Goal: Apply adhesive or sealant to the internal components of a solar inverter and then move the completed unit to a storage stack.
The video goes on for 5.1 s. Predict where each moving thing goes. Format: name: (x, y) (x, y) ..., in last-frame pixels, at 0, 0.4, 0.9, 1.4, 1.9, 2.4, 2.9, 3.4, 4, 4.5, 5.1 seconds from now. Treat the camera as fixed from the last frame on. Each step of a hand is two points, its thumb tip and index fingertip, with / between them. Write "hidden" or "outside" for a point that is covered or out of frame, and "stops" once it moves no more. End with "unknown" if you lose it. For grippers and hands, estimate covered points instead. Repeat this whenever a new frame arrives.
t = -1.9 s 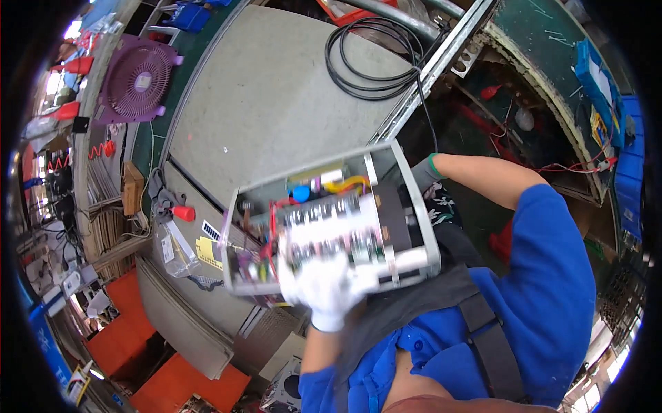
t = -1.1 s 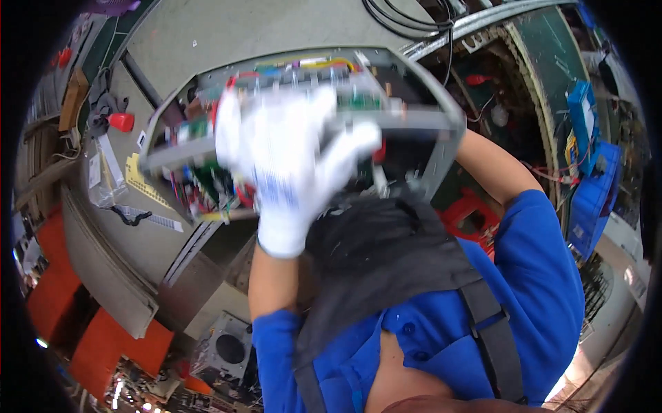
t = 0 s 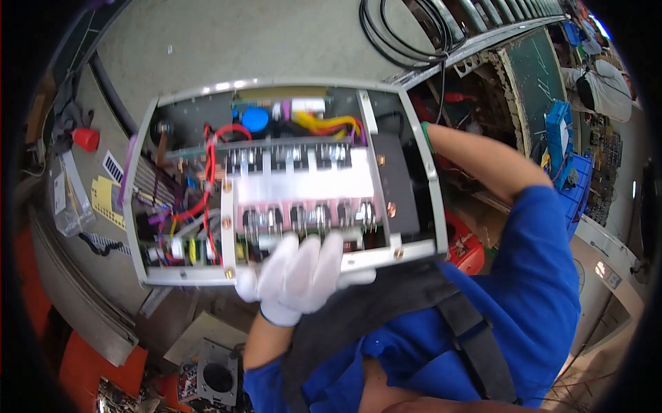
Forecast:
open-frame inverter unit with purple front: (288, 186) (277, 177) (269, 186) (274, 179) (263, 62) (242, 51) (242, 51) (242, 51) (242, 51) (242, 51) (260, 46)
metal tweezers: hidden hidden hidden hidden (122, 226) (122, 226) (130, 204) (104, 175) (104, 181) (97, 59) (124, 52)
left hand: (377, 258)/(334, 228) (368, 257)/(315, 225) (364, 259)/(312, 242) (378, 247)/(330, 213) outside (146, 241)/(135, 233) (104, 224)/(90, 218) (126, 196)/(110, 187) (126, 197)/(112, 188) (110, 195)/(97, 188) (116, 67)/(119, 56)
right hand: (378, 136)/(373, 134) (364, 141)/(360, 138) (362, 153)/(361, 143) (360, 134)/(356, 123) (437, 13)/outside (418, 106)/(416, 48) (137, 196)/(134, 187) (114, 172)/(113, 166) (110, 176)/(111, 173) (122, 57)/(125, 40) (152, 44)/(153, 33)

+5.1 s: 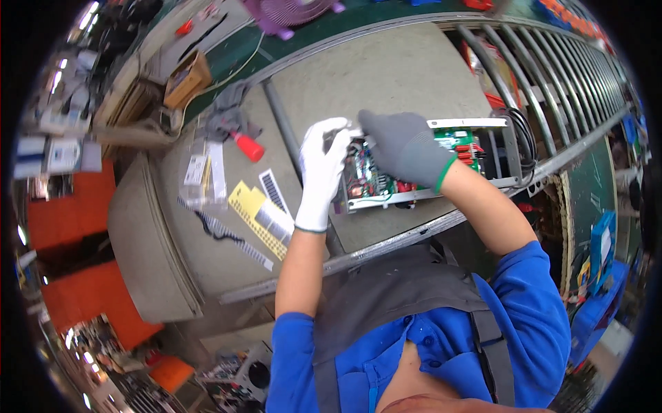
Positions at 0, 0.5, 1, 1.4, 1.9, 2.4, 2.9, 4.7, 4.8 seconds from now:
metal tweezers: (358, 132) (286, 240) (281, 175) (281, 176) (276, 175) (540, 178) (494, 149) (545, 105) (574, 197)
left hand: (343, 133)/(343, 125) (313, 188)/(295, 172) (291, 206)/(279, 189) (296, 206)/(283, 191) (296, 207)/(283, 190) (302, 213)/(285, 195) (494, 178)/(478, 152) (391, 268)/(369, 269) (349, 344)/(342, 357)
right hand: (376, 138)/(375, 129) (316, 240)/(309, 230) (285, 176)/(290, 172) (285, 178)/(291, 173) (278, 174)/(284, 172) (538, 181)/(538, 170) (501, 150)/(491, 146) (549, 121)/(540, 113) (566, 194)/(559, 196)

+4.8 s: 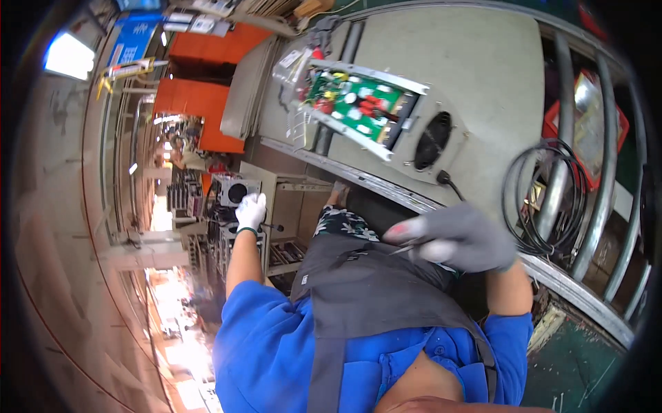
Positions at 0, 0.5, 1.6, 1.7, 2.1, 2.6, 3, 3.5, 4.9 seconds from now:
metal tweezers: (409, 248) (344, 174) (305, 133) (305, 133) (278, 88) outside outside outside hidden
small white barcode sticker: hidden hidden (303, 133) (303, 134) (275, 84) outside outside outside hidden
left hand: (263, 194)/(258, 201) (291, 167)/(290, 163) (306, 152)/(300, 137) (306, 152)/(300, 137) (302, 150)/(298, 137) (304, 154)/(301, 141) (299, 159)/(291, 147) (286, 132)/(278, 122) (442, 99)/(463, 82)
right hand: (429, 248)/(404, 227) (341, 178)/(348, 178) (304, 137)/(310, 138) (304, 136)/(311, 136) (277, 92)/(281, 86) outside outside outside (511, 151)/(512, 143)

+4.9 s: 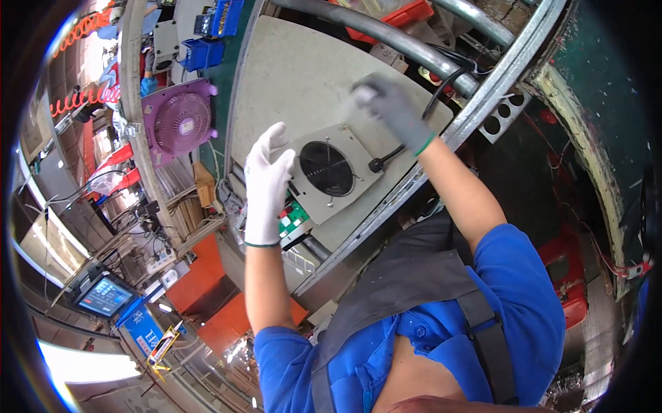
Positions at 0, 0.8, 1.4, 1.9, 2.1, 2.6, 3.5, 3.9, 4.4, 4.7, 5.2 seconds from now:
open-frame inverter unit with purple front: (321, 181) (321, 181) (321, 181) (321, 181) (321, 181) (321, 181) (321, 181) (321, 181) (321, 181) (297, 170) (292, 165)
metal tweezers: hidden (299, 263) (286, 252) (289, 253) (297, 253) (285, 250) hidden hidden hidden hidden hidden
yellow backing sheet of silver labels: (291, 254) (291, 254) (291, 254) (291, 254) (291, 254) (302, 247) (304, 234) (270, 258) (288, 254) stops
silver specification label: hidden hidden hidden hidden hidden hidden (298, 245) (254, 274) (329, 82) (293, 80) (367, 93)
left hand: (289, 154)/(282, 127) (279, 287)/(276, 284) (302, 246)/(293, 241) (295, 244)/(292, 241) (296, 243)/(293, 239) (297, 243)/(291, 240) (281, 244)/(282, 241) (261, 279)/(257, 281) (291, 251)/(284, 237) (242, 241)/(243, 219) (354, 197)/(341, 197)
right hand: (354, 99)/(350, 95) (312, 255)/(314, 248) (300, 243)/(302, 239) (301, 248)/(304, 244) (309, 251)/(312, 246) (298, 244)/(301, 239) (302, 256)/(305, 244) (259, 279)/(269, 274) (352, 98)/(344, 81) (298, 95)/(293, 89) (384, 99)/(378, 93)

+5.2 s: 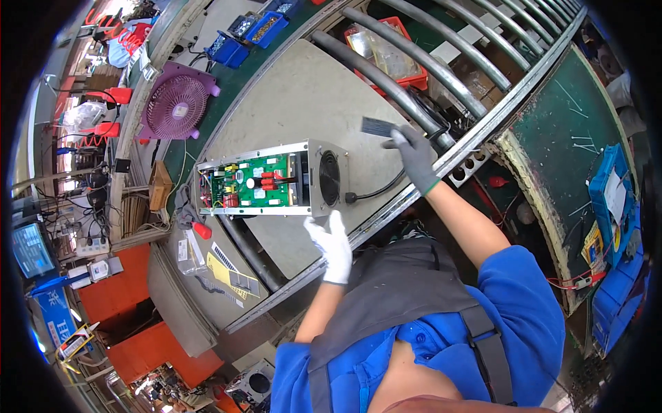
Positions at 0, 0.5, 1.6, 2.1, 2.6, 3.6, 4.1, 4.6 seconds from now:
open-frame inverter unit with purple front: (274, 182) (279, 169) (245, 202) (246, 197) (247, 201) (262, 189) (282, 205) (334, 239)
small white barcode sticker: hidden (260, 127) (181, 175) (182, 174) (184, 176) hidden hidden hidden
silver specification label: (379, 127) (390, 163) (281, 243) (280, 242) (281, 247) hidden hidden hidden
left hand: (336, 218)/(321, 218) (258, 218)/(263, 204) (182, 249)/(189, 221) (184, 248)/(191, 222) (185, 252)/(192, 226) (290, 196)/(300, 207) (173, 251)/(179, 237) (245, 277)/(256, 264)
right hand: (391, 133)/(386, 130) (415, 151)/(402, 143) (290, 229)/(298, 222) (290, 230)/(295, 222) (288, 239)/(304, 228) (334, 95)/(329, 104) (290, 144)/(281, 171) (355, 191)/(346, 198)

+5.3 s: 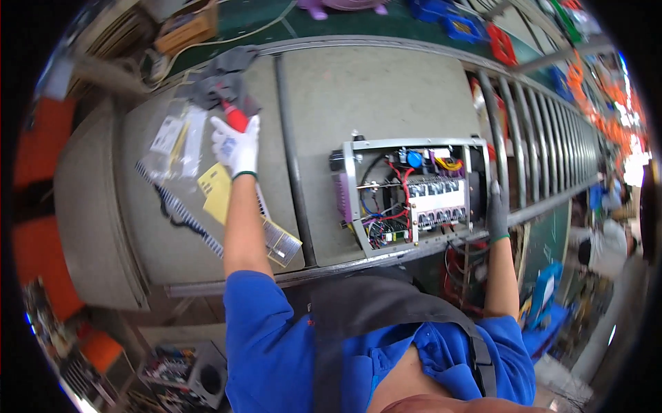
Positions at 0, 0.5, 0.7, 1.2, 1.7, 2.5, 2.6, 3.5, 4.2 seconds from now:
red glue bottle: (236, 118) (298, 206) (402, 211) (540, 166) (449, 177) (440, 172) (433, 172) (468, 167) (459, 166)
left hand: (255, 120)/(209, 122) (293, 207)/(290, 188) (382, 216)/(373, 192) (379, 194)/(340, 166) (393, 188)/(354, 155) (389, 187)/(357, 155) (387, 187)/(356, 155) (375, 182)/(351, 156) unknown
right hand: (496, 183)/(491, 178) (382, 256)/(384, 199) (398, 236)/(399, 196) (538, 171)/(548, 160) (440, 190)/(455, 169) (429, 181)/(440, 164) (423, 181)/(432, 164) (468, 174)/(473, 154) (455, 179)/(462, 159)

